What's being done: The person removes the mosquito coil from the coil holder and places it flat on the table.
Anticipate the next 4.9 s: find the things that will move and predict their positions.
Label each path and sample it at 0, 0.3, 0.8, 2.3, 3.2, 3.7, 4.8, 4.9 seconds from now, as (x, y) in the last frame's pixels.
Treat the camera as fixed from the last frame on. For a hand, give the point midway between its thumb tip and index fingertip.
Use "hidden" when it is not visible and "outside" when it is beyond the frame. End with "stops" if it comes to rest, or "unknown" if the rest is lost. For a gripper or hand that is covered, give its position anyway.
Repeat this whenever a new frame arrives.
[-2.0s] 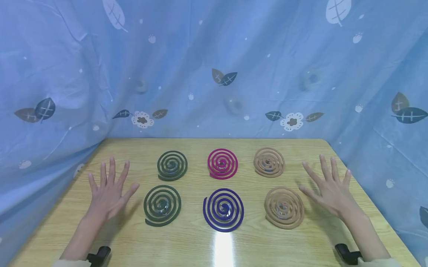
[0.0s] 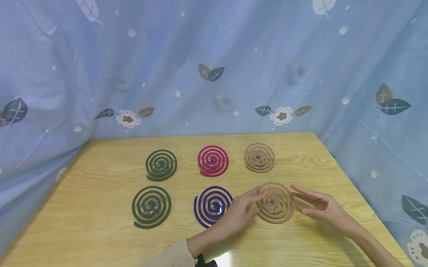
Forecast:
tan mosquito coil: (275, 202) (275, 202) (275, 203) (276, 201) (282, 200) (290, 199) (306, 202) (305, 202)
left hand: (265, 200) (263, 198) (262, 198) (264, 201) (270, 203) (278, 201) (292, 203) (293, 202)
right hand: (301, 200) (296, 201) (293, 201) (294, 201) (300, 201) (309, 200) (325, 201) (325, 200)

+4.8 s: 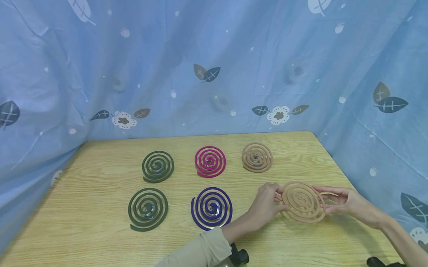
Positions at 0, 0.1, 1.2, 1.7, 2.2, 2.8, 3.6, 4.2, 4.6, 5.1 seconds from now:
left hand: (290, 203) (290, 202) (295, 204) (293, 208) (292, 215) (294, 209) (287, 211) (289, 211) (290, 211) (292, 212)
right hand: (323, 200) (323, 200) (320, 205) stops

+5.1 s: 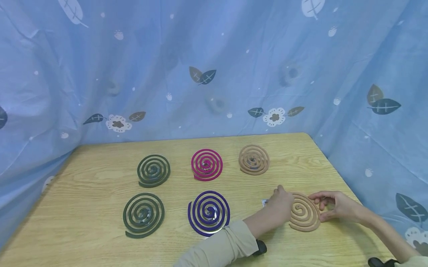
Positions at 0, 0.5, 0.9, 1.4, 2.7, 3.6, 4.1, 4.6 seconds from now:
left hand: (290, 215) (289, 210) (292, 184) (276, 159) (245, 153) (244, 159) stops
right hand: (318, 210) (316, 205) (315, 186) (297, 169) (273, 157) (270, 160) (272, 159) (273, 158)

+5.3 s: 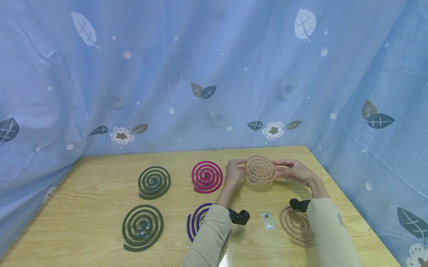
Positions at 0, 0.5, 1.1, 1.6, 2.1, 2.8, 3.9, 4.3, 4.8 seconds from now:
tan mosquito coil: (260, 170) (266, 169) (271, 171) (276, 173) (282, 176) (285, 180) stops
left hand: (250, 167) (255, 167) (261, 171) (266, 173) (272, 177) (276, 181) stops
right hand: (276, 169) (281, 169) (287, 171) (292, 172) (298, 174) (302, 179) (301, 181) stops

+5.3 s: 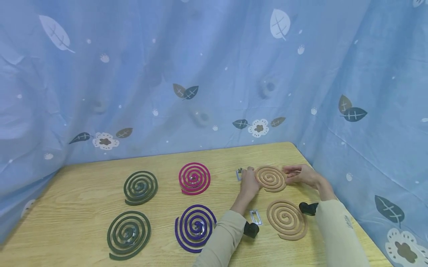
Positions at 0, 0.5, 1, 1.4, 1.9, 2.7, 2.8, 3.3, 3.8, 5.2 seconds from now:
purple mosquito coil: (196, 228) (196, 228) (196, 228) (196, 228) (196, 228) (197, 227) (197, 227) (197, 227) (198, 228) (204, 224)
left hand: (260, 178) (258, 168) (198, 199) (184, 219) (187, 225) (189, 218) (189, 216) (192, 214) (192, 216) (186, 218)
right hand: (287, 175) (293, 164) (262, 200) (235, 224) (223, 236) (219, 232) (218, 233) (217, 233) (216, 231) (219, 225)

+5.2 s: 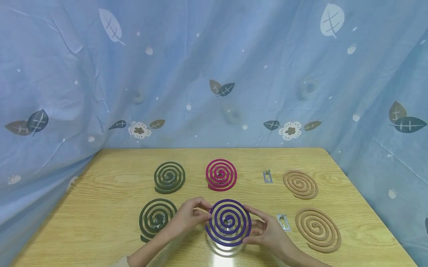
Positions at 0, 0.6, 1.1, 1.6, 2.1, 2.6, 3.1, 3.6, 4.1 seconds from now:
purple mosquito coil: (230, 222) (232, 222) (236, 223) (243, 225) (249, 224) (256, 225) (257, 225) (258, 227) (258, 228)
left hand: (212, 213) (215, 218) (218, 222) (225, 223) (233, 222) (240, 224) (242, 224) (244, 226) (245, 227)
right hand: (246, 225) (251, 224) (256, 226) (262, 227) (269, 226) (276, 226) (278, 226) (278, 229) (278, 231)

